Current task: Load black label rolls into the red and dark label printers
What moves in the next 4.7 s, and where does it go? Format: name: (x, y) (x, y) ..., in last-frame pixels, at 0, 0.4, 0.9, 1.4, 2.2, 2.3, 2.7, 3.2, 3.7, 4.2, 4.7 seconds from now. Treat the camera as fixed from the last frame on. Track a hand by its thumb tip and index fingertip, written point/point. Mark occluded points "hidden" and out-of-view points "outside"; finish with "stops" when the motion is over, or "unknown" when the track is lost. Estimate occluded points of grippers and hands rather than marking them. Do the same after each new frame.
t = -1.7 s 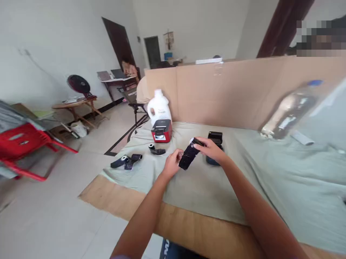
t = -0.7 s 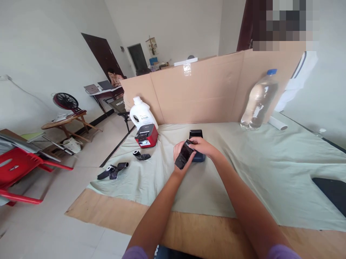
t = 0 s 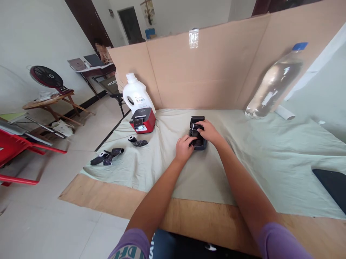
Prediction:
black label roll: (196, 132) (195, 133) (196, 136) (198, 144) stops
left hand: (191, 143)/(197, 139) (191, 144)/(197, 139) (192, 144)/(197, 139) (191, 148)/(197, 142) (190, 142)/(191, 133) (189, 141)/(192, 134) (190, 141)/(191, 133) (189, 141)/(191, 134) (190, 141)/(192, 133) (190, 141)/(191, 135) (187, 141)/(194, 138)
right hand: (199, 130)/(194, 125) (198, 133)/(195, 129) (199, 126)/(201, 121) (202, 132)/(198, 129) (200, 133)/(201, 127) (199, 133)/(201, 127) (200, 133)/(200, 128) (199, 133)/(200, 128) (200, 133)/(200, 128) (200, 133)/(200, 129) (206, 133)/(202, 129)

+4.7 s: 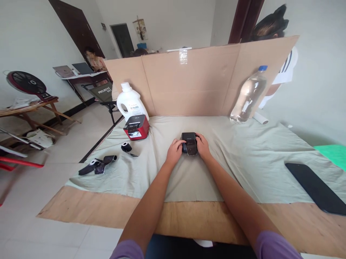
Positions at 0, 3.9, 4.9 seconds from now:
dark label printer: (189, 142) (247, 132) (247, 132)
red label printer: (137, 127) (191, 137) (192, 139)
left hand: (180, 144)/(187, 142) (186, 148)/(182, 135) (186, 148)/(179, 135)

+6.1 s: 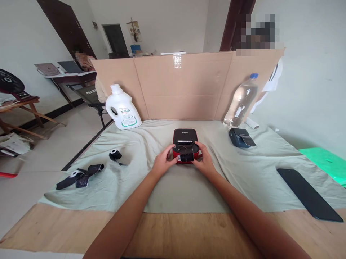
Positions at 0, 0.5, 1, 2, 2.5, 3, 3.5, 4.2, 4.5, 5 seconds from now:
black label roll: (186, 153) (186, 153) (186, 153) (186, 153) (185, 147) (177, 143) (122, 121) (119, 142) stops
right hand: (192, 157)/(194, 142) (191, 157)/(195, 140) (191, 157)/(196, 138) (188, 137)/(183, 137) (186, 143)/(183, 143) (180, 136)/(180, 133) (133, 127)/(135, 125) (125, 141)/(126, 135) (98, 149)/(93, 151) (97, 167)/(94, 166)

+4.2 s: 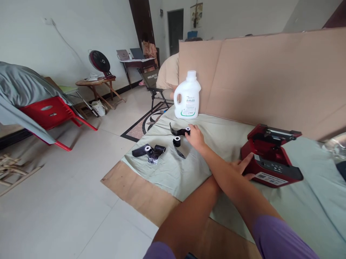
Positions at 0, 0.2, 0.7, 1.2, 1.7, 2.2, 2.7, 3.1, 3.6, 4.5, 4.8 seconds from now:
red label printer: (270, 160) (270, 159) (271, 158) (273, 160) (280, 163) (277, 162) (271, 164) (272, 164) (277, 164) (274, 163) (273, 163)
black label roll with crinkled tail: (157, 153) (157, 153) (160, 155) (254, 151) (274, 159) (281, 167) (274, 169) (276, 167) (277, 167) (279, 165) (279, 165)
left hand: (258, 179)/(252, 153) (258, 178)/(253, 152) (258, 175)/(252, 152) (253, 176)/(248, 161) (264, 180)/(269, 164) (269, 184)/(278, 172) (270, 188)/(281, 176) (269, 186)/(279, 173) (272, 186)/(281, 173) (258, 175)/(264, 160) (257, 177)/(262, 160)
right hand: (188, 133)/(188, 126) (171, 135)/(166, 135) (164, 149)/(161, 148) (263, 148)/(251, 133) (270, 154)/(259, 147) (306, 140)/(298, 135) (291, 158)/(286, 145) (288, 162)/(284, 147) (297, 162)/(290, 150) (290, 162)/(287, 150) (297, 161)/(288, 151)

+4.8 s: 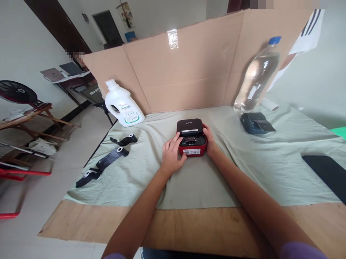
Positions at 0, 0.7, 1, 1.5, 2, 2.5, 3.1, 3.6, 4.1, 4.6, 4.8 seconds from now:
dark label printer: (255, 124) (255, 124) (255, 124) (255, 124) (255, 124) (255, 124) (255, 124) (255, 124) (255, 124) (252, 122) (240, 126)
red label printer: (192, 137) (190, 138) (190, 138) (190, 137) (190, 138) (191, 137) (146, 124) (132, 130) stops
black label roll: (125, 140) (125, 140) (131, 139) (99, 146) (112, 174) (107, 177) stops
left hand: (184, 153)/(183, 139) (144, 137)/(138, 129) (133, 139)/(135, 134) (103, 148)/(103, 140) (118, 162)/(116, 153) (171, 144)/(170, 139) (133, 126)/(136, 126) (119, 132)/(119, 132) (149, 147)/(149, 137) (191, 190)/(194, 171) (192, 196)/(196, 175)
right hand: (203, 129)/(201, 123) (202, 133)/(201, 125) (201, 133)/(201, 124) (201, 133)/(201, 125) (202, 132)/(201, 125) (206, 134)/(202, 129) (142, 133)/(148, 115) (128, 136)/(136, 122) (215, 128)/(220, 119) (245, 126)/(265, 118) (230, 131)/(250, 123)

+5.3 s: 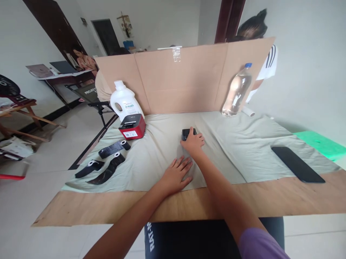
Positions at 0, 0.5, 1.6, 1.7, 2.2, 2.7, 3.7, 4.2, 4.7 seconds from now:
left hand: (192, 179)/(194, 163) (180, 139)/(179, 138) (182, 136)/(183, 135) (182, 136)/(183, 135) (182, 136)/(183, 135) (183, 137)/(180, 138) (183, 135)/(183, 130) (184, 125)/(183, 130) (189, 136)/(192, 133)
right hand: (180, 141)/(193, 128) (198, 135)/(197, 131) stops

